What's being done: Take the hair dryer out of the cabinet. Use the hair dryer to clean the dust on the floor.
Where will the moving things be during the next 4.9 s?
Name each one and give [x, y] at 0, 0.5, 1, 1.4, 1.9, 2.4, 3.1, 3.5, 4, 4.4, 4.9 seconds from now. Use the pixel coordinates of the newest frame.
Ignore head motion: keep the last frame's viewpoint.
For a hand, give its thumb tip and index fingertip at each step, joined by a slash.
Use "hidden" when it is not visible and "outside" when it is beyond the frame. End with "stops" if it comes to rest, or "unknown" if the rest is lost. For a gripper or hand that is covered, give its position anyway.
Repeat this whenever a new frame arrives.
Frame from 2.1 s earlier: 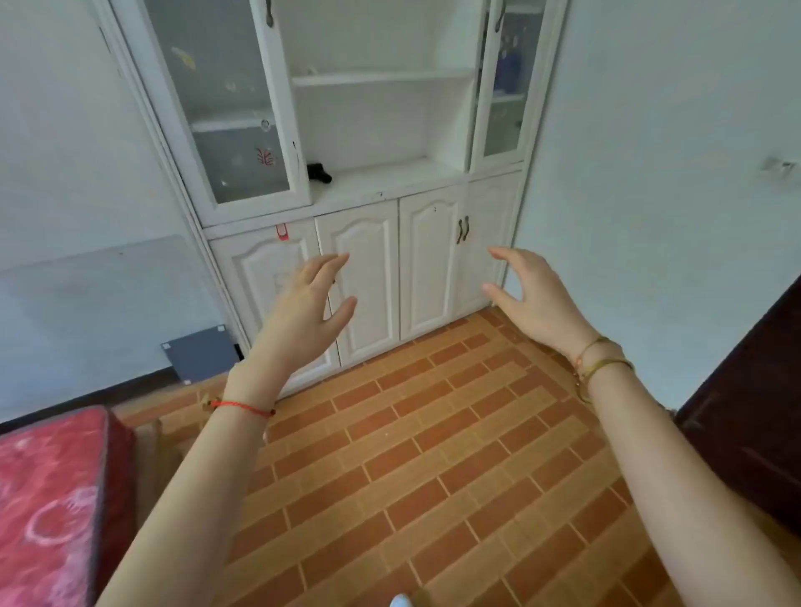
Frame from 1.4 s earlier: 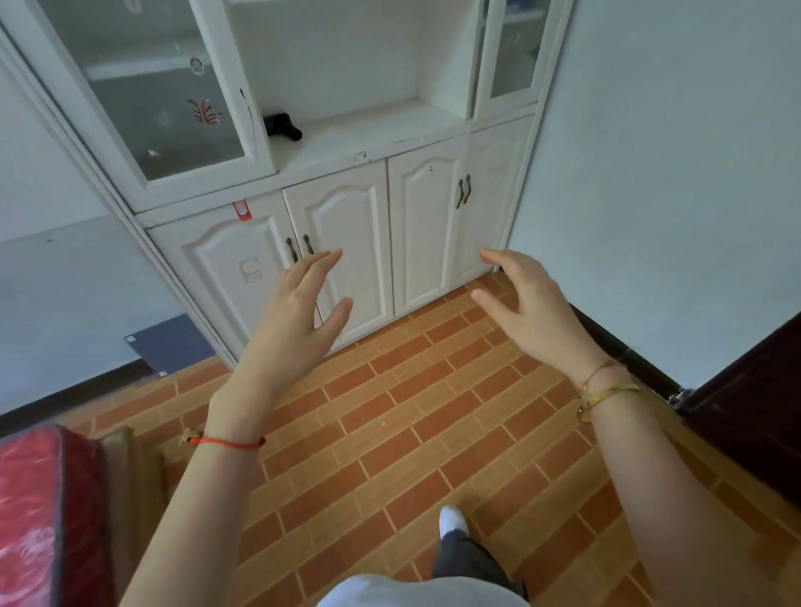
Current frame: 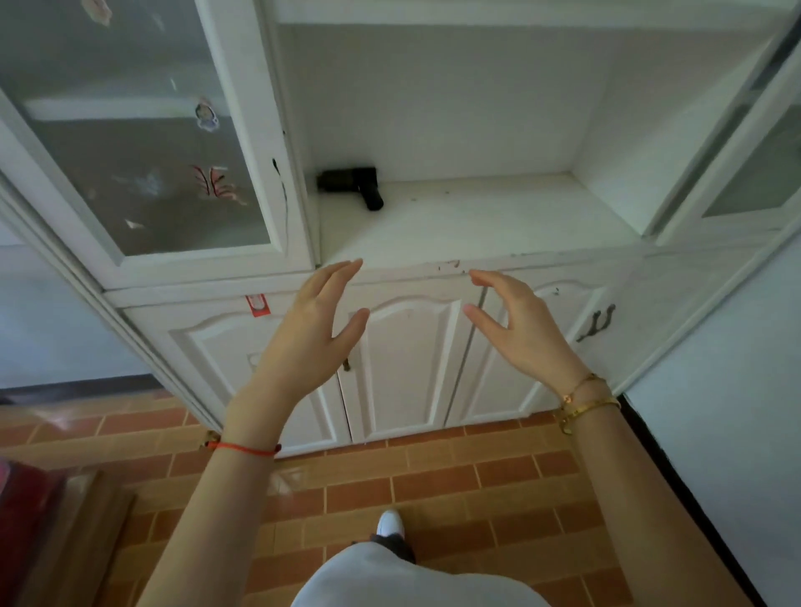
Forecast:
black hair dryer with silver rear grille: [355, 181] [355, 181] [355, 181] [355, 181] [356, 174] [374, 165] [472, 200] [573, 233] [770, 320] outside outside
left hand: [364, 309]/[358, 260] [346, 225]/[339, 190] [349, 205]/[338, 174] [360, 204]/[344, 181] [361, 204]/[347, 192] [349, 182]/[348, 190] [437, 193]/[440, 204] [533, 221]/[535, 230] [708, 294]/[706, 303] outside outside
right hand: [467, 305]/[471, 271] [410, 222]/[415, 200] [399, 199]/[402, 186] [372, 177]/[383, 181] [359, 191]/[375, 198] [383, 181]/[391, 193] [477, 231]/[486, 235] [573, 259]/[559, 263] [752, 353]/[732, 350] outside outside

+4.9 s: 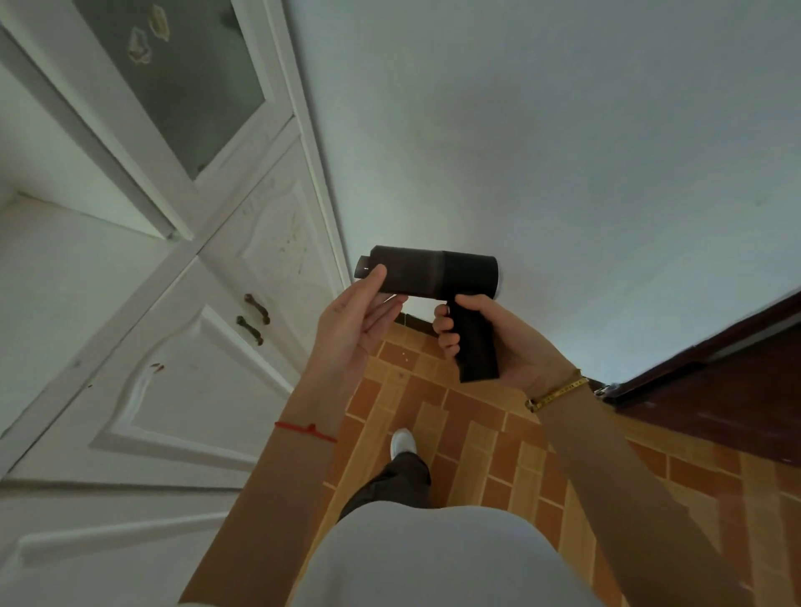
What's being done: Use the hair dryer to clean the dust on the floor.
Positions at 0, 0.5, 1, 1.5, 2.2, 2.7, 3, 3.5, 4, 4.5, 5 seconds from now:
black hair dryer with silver rear grille: [447, 278] [419, 186] [411, 161] [430, 194] [428, 320] [417, 341] [412, 345] [415, 350] [381, 359] [360, 370] [349, 354]
left hand: [385, 276]/[392, 275] [368, 194]/[374, 197] [363, 175]/[368, 177] [393, 207]/[394, 220] [391, 343]/[389, 336] [390, 368]/[389, 357] [390, 371]/[388, 359] [389, 376]/[387, 364] [363, 390]/[354, 377] [350, 403]/[337, 393] [346, 392]/[333, 384]
right hand: [449, 301]/[440, 313] [421, 216]/[419, 228] [414, 188]/[411, 203] [431, 200]/[428, 226] [426, 326]/[430, 327] [414, 346]/[418, 343] [409, 350]/[414, 348] [413, 355]/[417, 352] [380, 364]/[382, 360] [359, 375]/[365, 375] [346, 359]/[347, 355]

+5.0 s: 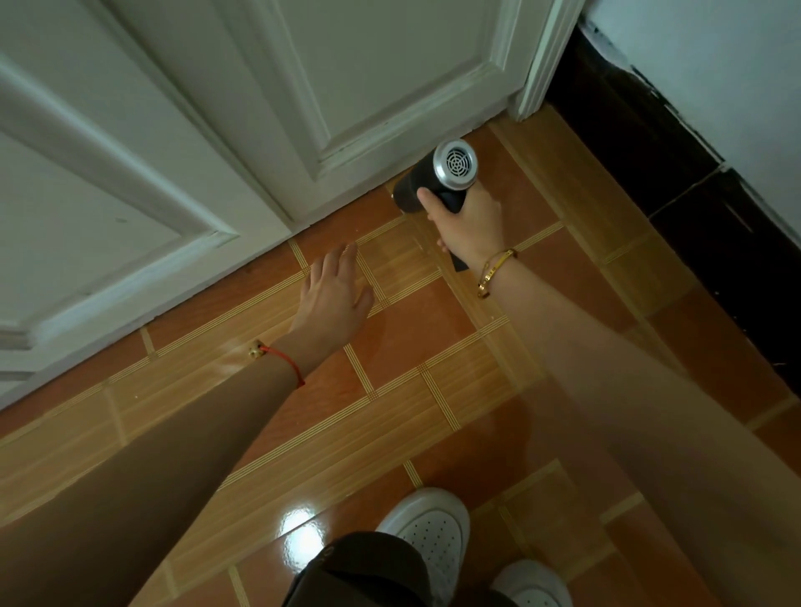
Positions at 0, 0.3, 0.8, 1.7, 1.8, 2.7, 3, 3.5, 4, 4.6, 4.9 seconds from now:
black hair dryer with silver rear grille: [438, 179] [433, 176] [521, 205] [610, 320] [594, 312] [687, 362] outside outside outside outside outside
left hand: [368, 287]/[350, 241] [370, 288]/[352, 243] [408, 290]/[400, 241] [474, 320]/[493, 277] [470, 321]/[488, 275] [554, 344]/[585, 300] [634, 395]/[675, 357] [733, 490]/[792, 460] [735, 514]/[791, 479] [762, 550]/outside [783, 585]/outside
right hand: [419, 188]/[435, 188] [413, 185]/[433, 181] [503, 217]/[511, 236] [592, 339]/[613, 323] [574, 331]/[595, 311] [663, 369]/[711, 348] [789, 450]/outside outside outside outside outside

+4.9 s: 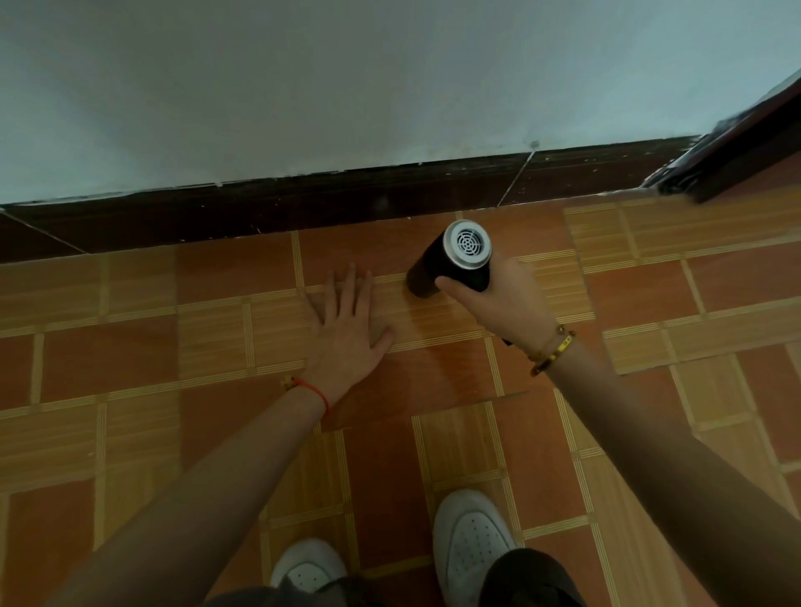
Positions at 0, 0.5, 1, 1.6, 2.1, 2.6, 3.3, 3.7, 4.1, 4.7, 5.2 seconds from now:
black hair dryer with silver rear grille: [453, 260] [514, 242] [454, 208] [495, 209] [480, 245] [481, 273] [511, 230] [529, 224] [550, 225] [616, 201] [651, 193]
left hand: [396, 324]/[366, 273] [411, 342]/[368, 271] [410, 344]/[367, 273] [410, 344]/[366, 273] [410, 344]/[368, 272] [404, 338]/[368, 270] [431, 335]/[414, 262] [440, 327]/[423, 257] [463, 322]/[456, 253] [514, 280]/[524, 213] [537, 291]/[544, 227]
right hand: [439, 278]/[458, 257] [494, 256]/[524, 233] [435, 223]/[463, 206] [469, 222]/[503, 207] [465, 261]/[487, 233] [469, 291]/[484, 269] [492, 243]/[524, 222] [508, 235]/[541, 215] [533, 232]/[565, 213] [598, 208]/[637, 193] [631, 199]/[677, 192]

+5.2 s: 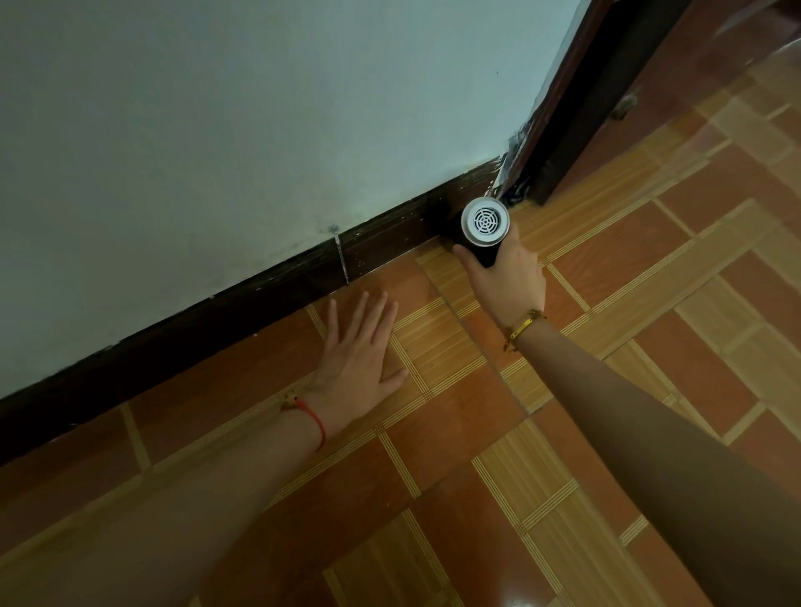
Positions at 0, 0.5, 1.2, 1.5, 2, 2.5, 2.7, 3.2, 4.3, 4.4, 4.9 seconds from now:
black hair dryer with silver rear grille: [476, 229] [463, 262] [480, 359] [514, 379] [519, 393] [393, 367] [349, 352] [215, 381] outside outside outside
left hand: [412, 364]/[393, 294] [413, 379]/[393, 307] [430, 428]/[412, 353] [452, 445]/[439, 366] [447, 447]/[428, 366] [332, 450]/[296, 373] [282, 477]/[236, 402] [171, 550]/[90, 499] outside outside outside
right hand: [458, 243]/[500, 218] [447, 278]/[465, 266] [464, 377]/[493, 335] [496, 397]/[528, 359] [502, 415]/[524, 388] [377, 395]/[398, 347] [330, 381]/[359, 330] [196, 416]/[229, 350] outside outside outside

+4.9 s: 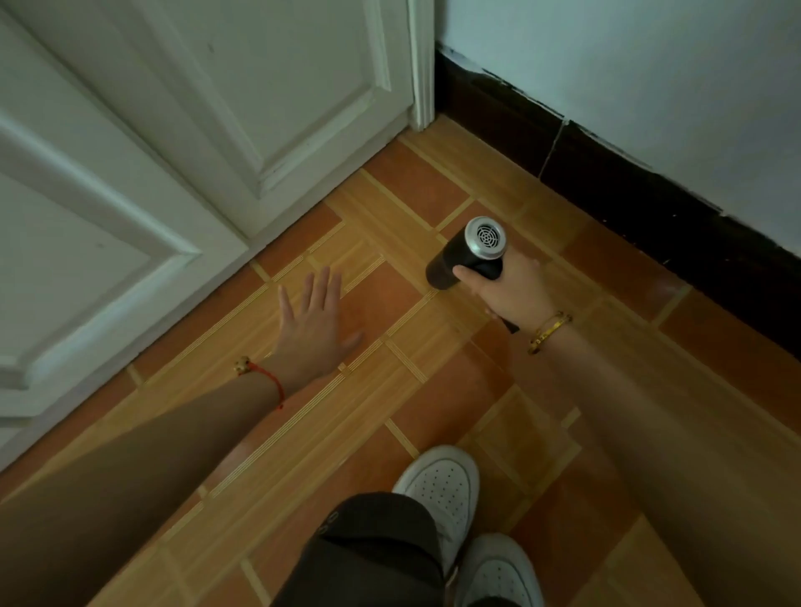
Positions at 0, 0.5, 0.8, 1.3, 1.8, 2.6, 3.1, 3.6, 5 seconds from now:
black hair dryer with silver rear grille: [471, 253] [466, 237] [464, 243] [461, 245] [381, 269] [292, 236] [277, 236] [214, 319] [263, 291]
left hand: [365, 325]/[335, 265] [335, 333]/[298, 277] [348, 330]/[315, 272] [363, 325]/[334, 266] [332, 352]/[300, 292] [280, 354]/[242, 307] [270, 358]/[230, 314] [253, 380]/[214, 338] [265, 379]/[226, 331]
right hand: [455, 271]/[473, 256] [449, 257]/[472, 229] [451, 264]/[465, 241] [449, 265]/[467, 232] [371, 291]/[380, 256] [282, 258]/[299, 224] [265, 257]/[283, 225] [215, 337]/[212, 295] [289, 301]/[259, 261]

